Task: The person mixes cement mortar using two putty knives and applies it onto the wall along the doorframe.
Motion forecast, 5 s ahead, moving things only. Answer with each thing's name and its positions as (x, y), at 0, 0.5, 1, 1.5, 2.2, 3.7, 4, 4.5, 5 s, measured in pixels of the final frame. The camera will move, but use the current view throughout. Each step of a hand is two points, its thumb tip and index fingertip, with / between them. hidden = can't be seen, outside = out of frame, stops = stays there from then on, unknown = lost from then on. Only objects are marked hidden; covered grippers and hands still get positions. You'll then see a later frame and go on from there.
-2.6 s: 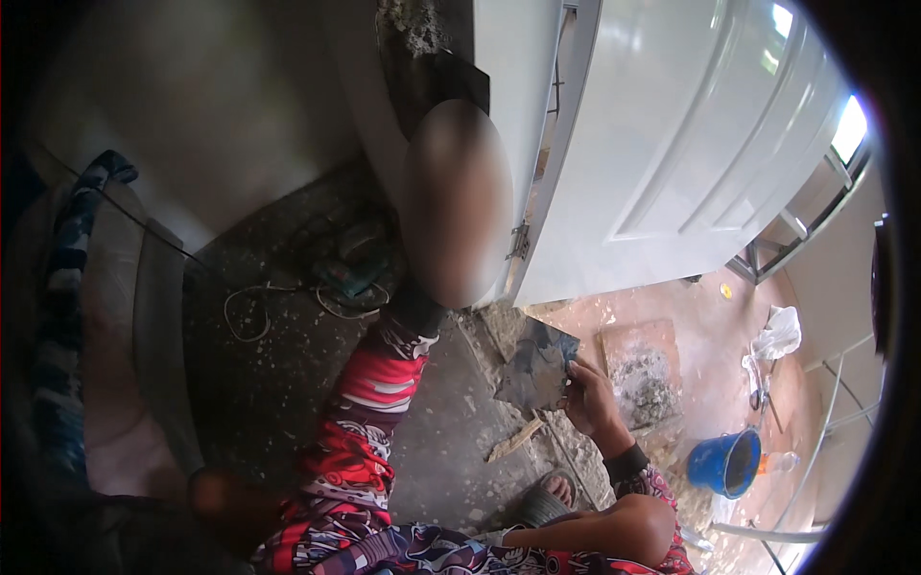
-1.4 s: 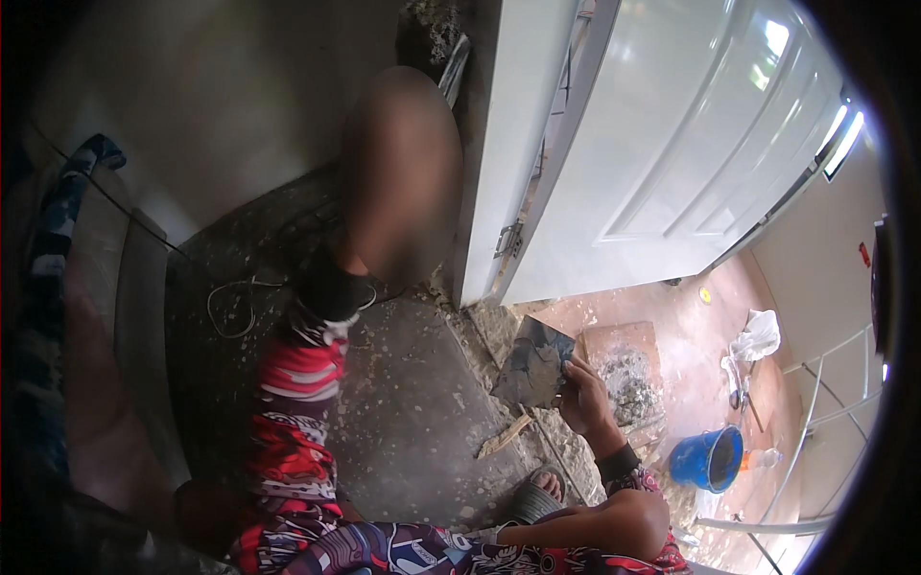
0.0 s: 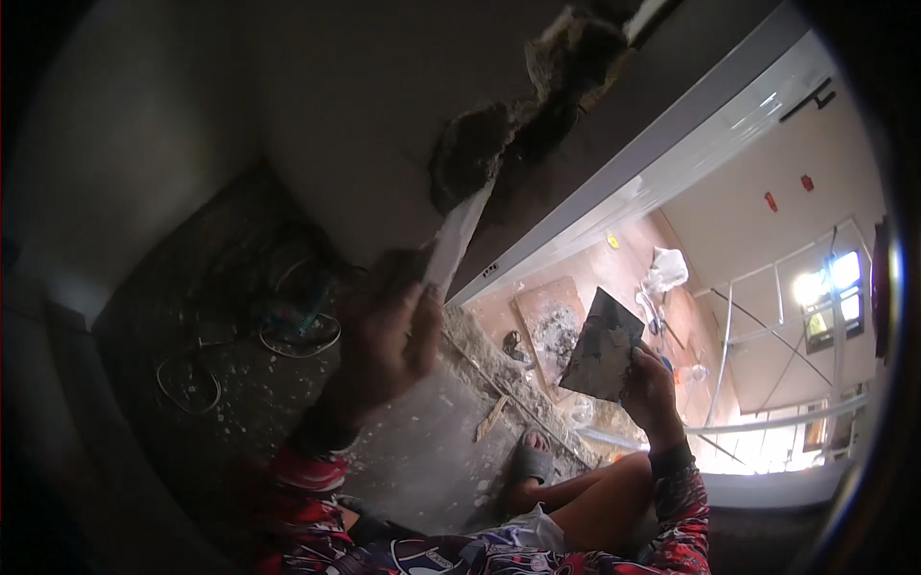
wide steel putty knife with blue grip: (456, 237) (481, 219) (515, 192) (491, 192) (512, 176) (388, 318) (381, 358) (375, 336) (386, 330)
wide steel putty knife with blue grip: (603, 346) (618, 370) (610, 309) (603, 313) (595, 301) (613, 310) (635, 314) (647, 315) (572, 367)
left hand: (428, 294)/(436, 260) (471, 271)/(477, 252) (498, 240)/(509, 206) (458, 259)/(488, 182) (497, 223)/(504, 198) (362, 336)/(375, 318) (367, 380)/(377, 367) (348, 361)/(338, 372) (367, 344)/(377, 336)
right hand: (636, 353)/(619, 336) (659, 386)/(640, 366) (650, 319)/(631, 297) (643, 317)/(623, 297) (638, 321)/(621, 303) (653, 327)/(633, 309) (633, 338)/(642, 327) (643, 357)/(659, 322) (604, 389)/(596, 379)

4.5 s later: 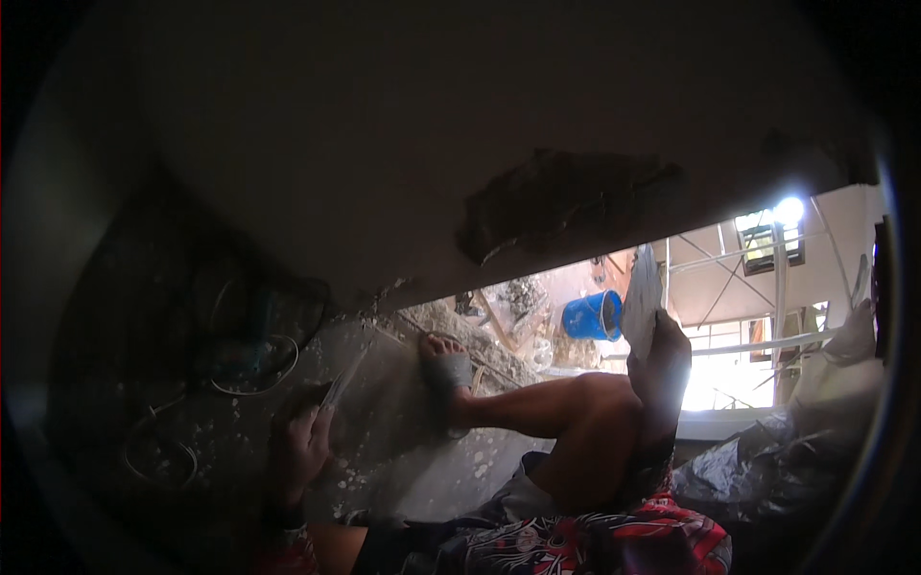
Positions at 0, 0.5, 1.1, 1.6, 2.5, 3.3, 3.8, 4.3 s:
wide steel putty knife with blue grip: (348, 368) (366, 367) (340, 407) (440, 356) (493, 303) (493, 301) (473, 291) (499, 308)
wide steel putty knife with blue grip: (642, 302) (584, 372) (520, 368) (482, 344) (526, 296) (518, 301) (534, 294) (529, 290)
left hand: (329, 409)/(321, 421) (350, 391)/(355, 374) (342, 433)/(342, 409) (436, 385)/(432, 388) (487, 330)/(490, 317) (486, 291)/(491, 294) (473, 300)/(470, 307) (496, 312)/(496, 316)
right hand: (640, 343)/(655, 310) (619, 392)/(607, 379) (548, 355)/(533, 349) (504, 343)/(494, 336) (539, 300)/(534, 292) (525, 307)/(528, 306) (548, 304)/(543, 295) (538, 299)/(533, 296)

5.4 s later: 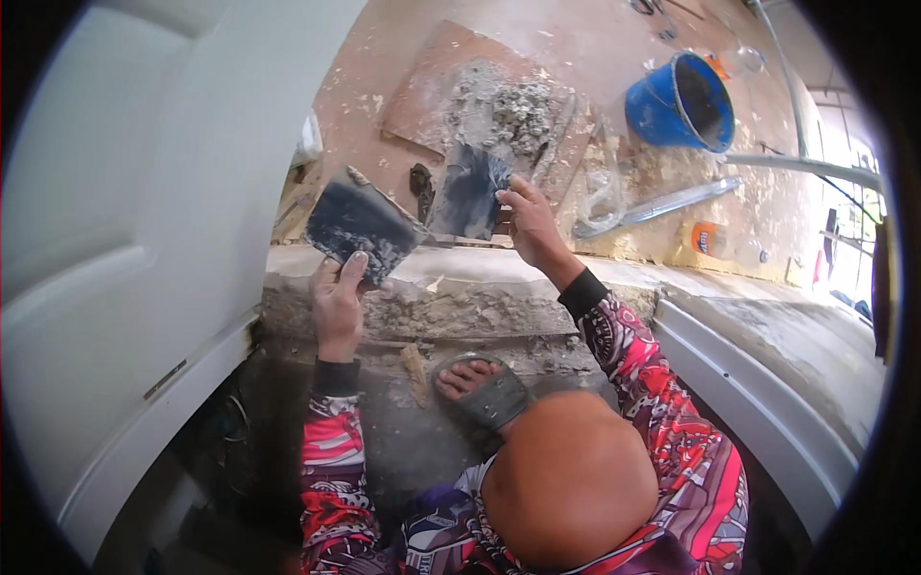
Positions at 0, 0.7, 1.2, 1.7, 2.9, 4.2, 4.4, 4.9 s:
wide steel putty knife with blue grip: (364, 227) (446, 119) (498, 146) (505, 117) (525, 164) (516, 140) (489, 127) (457, 118)
wide steel putty knife with blue grip: (472, 193) (569, 195) (554, 190) (558, 195) (525, 187) (539, 157) (525, 142) (483, 176)
left hand: (359, 251)/(365, 251) (443, 132)/(437, 124) (483, 160)/(491, 153) (487, 121)/(502, 118) (504, 160)/(519, 152) (479, 155)/(514, 128) (436, 137)/(476, 105) (416, 130)/(420, 76)
right hand: (501, 194)/(492, 182) (575, 207)/(581, 205) (563, 203)/(568, 199) (565, 208)/(569, 204) (525, 192)/(529, 182) (550, 162)/(550, 149) (539, 144)/(533, 127) (492, 131)/(483, 112)

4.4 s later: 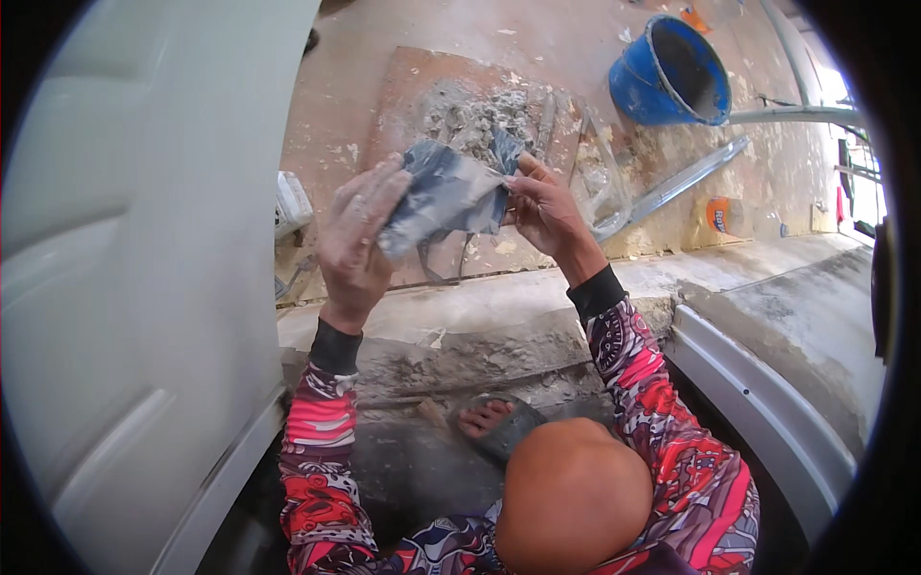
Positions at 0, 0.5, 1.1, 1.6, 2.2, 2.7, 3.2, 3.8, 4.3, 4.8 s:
wide steel putty knife with blue grip: (436, 194) (381, 222) (357, 223) (342, 237) (384, 238) (377, 243) (391, 289) (366, 285) (280, 317) (374, 368)
wide steel putty knife with blue grip: (494, 180) (447, 243) (473, 210) (440, 207) (450, 222) (464, 232) (456, 200) (397, 271) (442, 258) (414, 256)
left hand: (386, 218)/(413, 179) (348, 241)/(326, 195) (334, 258)/(339, 215) (349, 292)/(354, 315) (399, 291)/(390, 300) (388, 292)/(383, 290) (382, 317)/(381, 305) (358, 313)/(361, 298) (286, 351)/(287, 328) (341, 399)/(322, 379)
right hand: (508, 179)/(498, 160) (444, 193)/(432, 171) (524, 209)/(523, 185) (479, 214)/(460, 185) (497, 219)/(478, 187) (499, 232)/(482, 203) (497, 212)/(480, 183) (487, 304)/(418, 273) (476, 261)/(469, 254) (458, 296)/(452, 284)

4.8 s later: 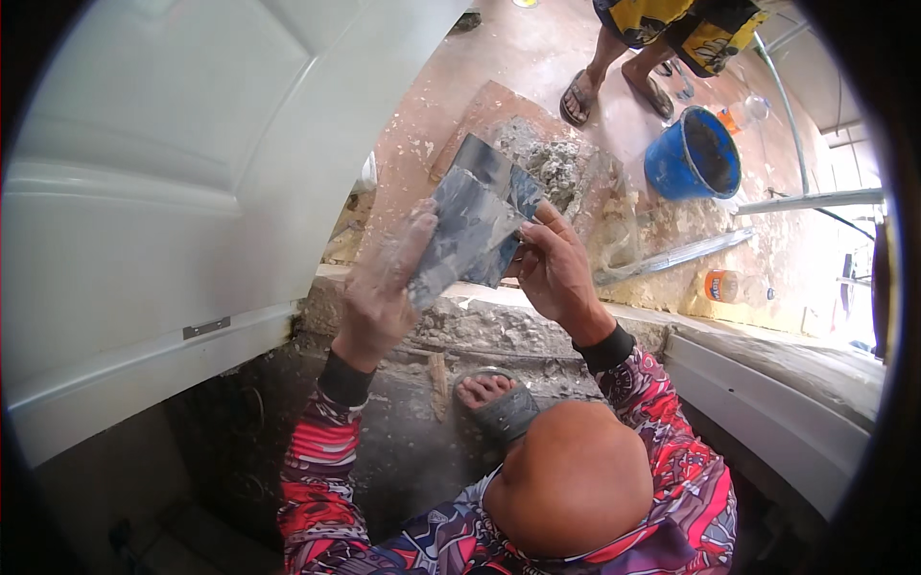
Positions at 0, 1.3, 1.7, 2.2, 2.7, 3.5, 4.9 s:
wide steel putty knife with blue grip: (460, 234) (327, 369) (326, 389) (341, 374) (375, 375) (186, 463) (105, 466)
wide steel putty knife with blue grip: (501, 187) (396, 281) (374, 308) (365, 314) (376, 300) (310, 336) (288, 353)
left hand: (406, 272)/(428, 217) (306, 381)/(310, 367) (308, 402)/(310, 388) (327, 389)/(324, 377) (356, 376)/(363, 362) (211, 484)/(192, 465) (135, 477)/(118, 479)
right hand: (521, 226)/(519, 215) (425, 261)/(411, 258) (391, 288)/(381, 287) (378, 301)/(375, 305) (387, 286)/(383, 290) (328, 330)/(312, 315) (297, 343)/(286, 325)

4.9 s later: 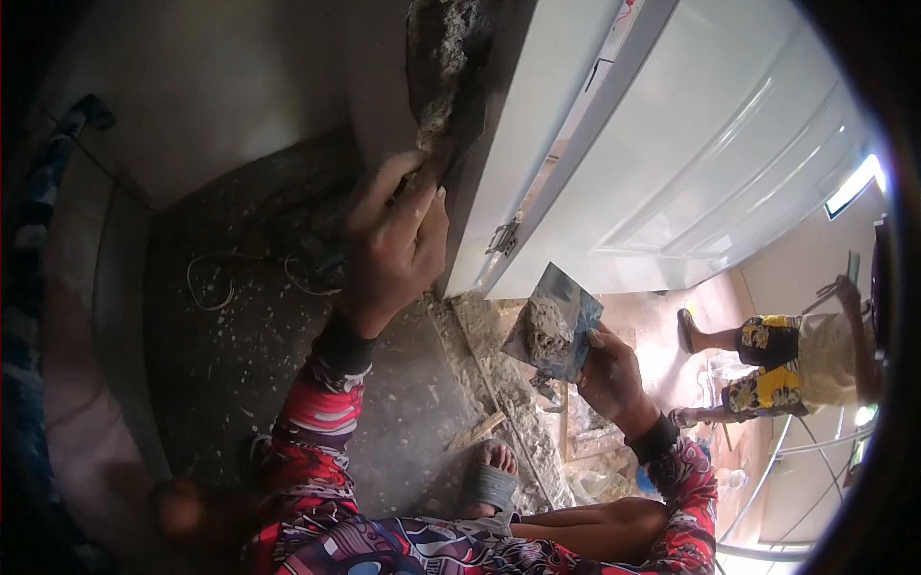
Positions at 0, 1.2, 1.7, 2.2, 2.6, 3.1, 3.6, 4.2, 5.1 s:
wide steel putty knife with blue grip: (453, 141) (472, 333) (463, 357) (463, 338) (423, 108) (506, 85) (471, 152) (470, 68) (449, 45)
wide steel putty knife with blue grip: (553, 323) (522, 324) (520, 332) (527, 319) (522, 314) (528, 316) (524, 317) stops
left hand: (431, 187)/(439, 160) (453, 344)/(456, 336) (454, 346)/(458, 336) (433, 333)/(441, 324) (419, 178)/(407, 164) (500, 155)/(515, 100) (461, 213)/(469, 183) (426, 119)/(431, 93) (424, 43)/(420, 8)
right hand: (594, 333)/(569, 315) (549, 320)/(536, 319) (541, 327)/(526, 328) (549, 320)/(530, 316) (556, 318)/(536, 307) (565, 320)/(544, 308) (564, 321)/(542, 308) (560, 320)/(540, 307) (553, 318)/(534, 308)

